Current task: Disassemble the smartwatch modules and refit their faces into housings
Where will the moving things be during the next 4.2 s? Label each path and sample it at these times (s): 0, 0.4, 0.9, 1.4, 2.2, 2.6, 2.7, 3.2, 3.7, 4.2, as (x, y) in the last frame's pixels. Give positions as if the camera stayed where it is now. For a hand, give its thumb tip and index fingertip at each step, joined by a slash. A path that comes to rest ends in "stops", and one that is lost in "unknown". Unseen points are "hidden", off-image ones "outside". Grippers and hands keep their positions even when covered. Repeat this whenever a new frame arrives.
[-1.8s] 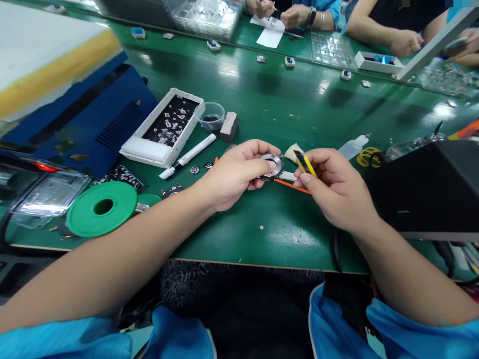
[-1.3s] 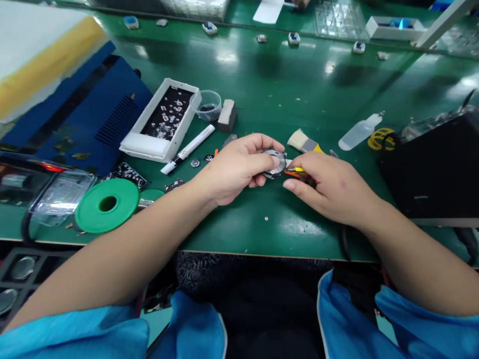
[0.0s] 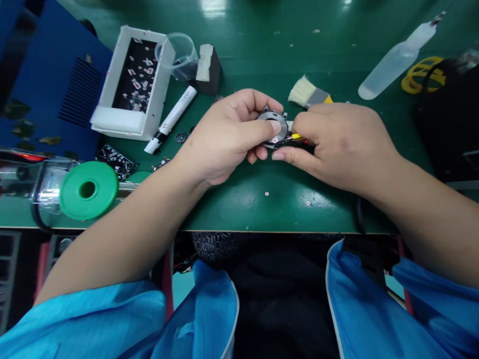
round smartwatch housing: (272, 129) (272, 128) (273, 128) (272, 127) (273, 128) (273, 128) (273, 128) (273, 127) (271, 124) (268, 120)
left hand: (279, 128)/(280, 113) (280, 130)/(280, 112) (281, 130)/(281, 109) (278, 129)/(280, 108) (281, 130)/(282, 110) (279, 130)/(281, 109) (278, 129)/(281, 109) (278, 129)/(282, 108) (281, 127)/(280, 104) (282, 122)/(276, 100)
right hand: (270, 150)/(289, 141) (269, 151)/(292, 144) (269, 149)/(292, 146) (270, 146)/(294, 145) (271, 150)/(293, 145) (273, 148)/(294, 147) (273, 148)/(294, 146) (274, 149)/(293, 145) (275, 147)/(296, 145) (286, 137)/(300, 148)

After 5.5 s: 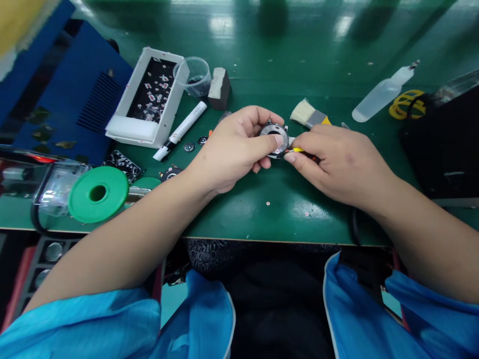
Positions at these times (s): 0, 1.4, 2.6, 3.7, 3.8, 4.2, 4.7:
yellow utility knife: (301, 151) (301, 151) (300, 151) (300, 142) stops
left hand: (284, 147)/(282, 127) (281, 142)/(281, 123) (283, 142)/(280, 126) (279, 137)/(277, 120) (280, 137)/(277, 120) (289, 144)/(280, 123) (290, 140)/(280, 122)
right hand: (288, 154)/(297, 162) (292, 153)/(293, 159) (291, 154)/(290, 158) (293, 146)/(282, 149) (292, 146)/(283, 149) (291, 143)/(298, 161) (292, 143)/(301, 161)

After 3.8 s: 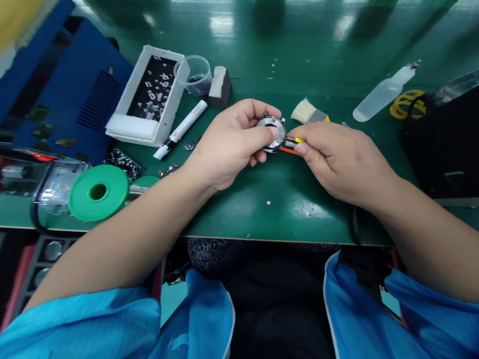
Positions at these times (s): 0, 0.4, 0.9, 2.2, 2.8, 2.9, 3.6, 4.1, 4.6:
round smartwatch housing: (271, 134) (272, 137) (271, 136) (278, 144) (279, 143) (279, 143) (278, 141) (270, 128) (269, 129)
yellow utility knife: (301, 141) (301, 138) (300, 139) (302, 154) (303, 155) (303, 156) (303, 154) (294, 174) (304, 181)
left hand: (281, 136)/(278, 119) (290, 143)/(281, 122) (291, 140)/(281, 121) (292, 146)/(285, 131) (292, 137)/(286, 127) (293, 136)/(286, 127) (297, 137)/(284, 122) (293, 128)/(272, 107) (285, 131)/(273, 110)
right hand: (293, 145)/(283, 149) (292, 142)/(299, 160) (293, 142)/(302, 160) (277, 166)/(296, 159) (276, 164)/(295, 160) (277, 164)/(294, 160) (277, 162)/(295, 159) (282, 185)/(294, 181) (300, 151)/(296, 151)

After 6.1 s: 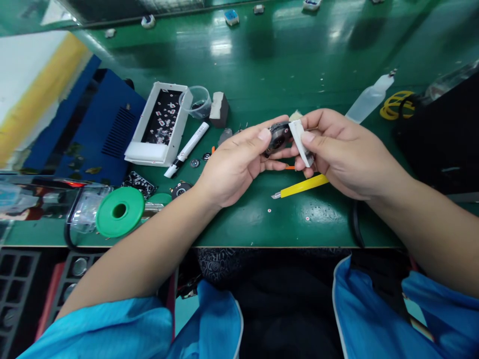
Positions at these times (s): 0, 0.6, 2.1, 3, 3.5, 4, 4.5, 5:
round smartwatch housing: (278, 138) (280, 138) (285, 143) (284, 142) (284, 142) (282, 144) (281, 144) (272, 148)
white eraser block: (302, 143) (300, 138) (295, 140) (298, 139) (302, 136) (303, 131) (302, 133) (299, 135)
left hand: (279, 121)/(289, 118) (292, 145)/(294, 126) (302, 153)/(293, 129) (299, 153)/(293, 127) (297, 155)/(295, 129) (293, 149)/(296, 123) (283, 143)/(292, 123) (282, 138)/(287, 130)

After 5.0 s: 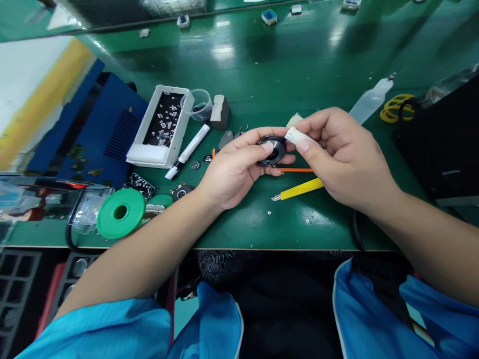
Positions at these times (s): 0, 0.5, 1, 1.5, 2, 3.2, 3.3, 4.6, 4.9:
round smartwatch housing: (272, 151) (270, 154) (269, 155) (270, 153) (272, 151) (281, 149) (281, 149) stops
left hand: (282, 141)/(287, 133) (273, 147)/(285, 142) (270, 150)/(285, 143) (267, 147)/(285, 139) (270, 147)/(290, 131) (284, 152)/(300, 131) (284, 153)/(301, 129) (296, 161)/(296, 132) (298, 163)/(299, 132)

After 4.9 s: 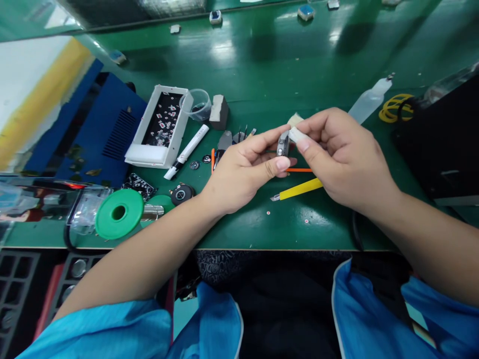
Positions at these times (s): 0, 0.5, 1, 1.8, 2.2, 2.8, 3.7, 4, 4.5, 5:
round smartwatch housing: (284, 147) (284, 144) (283, 144) (274, 153) (274, 155) (274, 156) (274, 156) (275, 156) (274, 156) (257, 140)
left hand: (298, 164)/(299, 132) (297, 160)/(298, 130) (295, 161)/(298, 131) (289, 162)/(293, 146) (287, 163)/(293, 151) (287, 162)/(292, 150) (287, 162)/(288, 150) (289, 161)/(288, 151) (288, 161)/(287, 151) (270, 142)/(263, 131)
right hand: (286, 135)/(293, 141) (288, 133)/(295, 139) (286, 141)/(291, 145) (292, 127)/(297, 133) (288, 131)/(295, 135) (286, 133)/(293, 136) (288, 136)/(292, 137) (291, 137)/(292, 137) (289, 139)/(291, 138) (299, 153)/(280, 133)

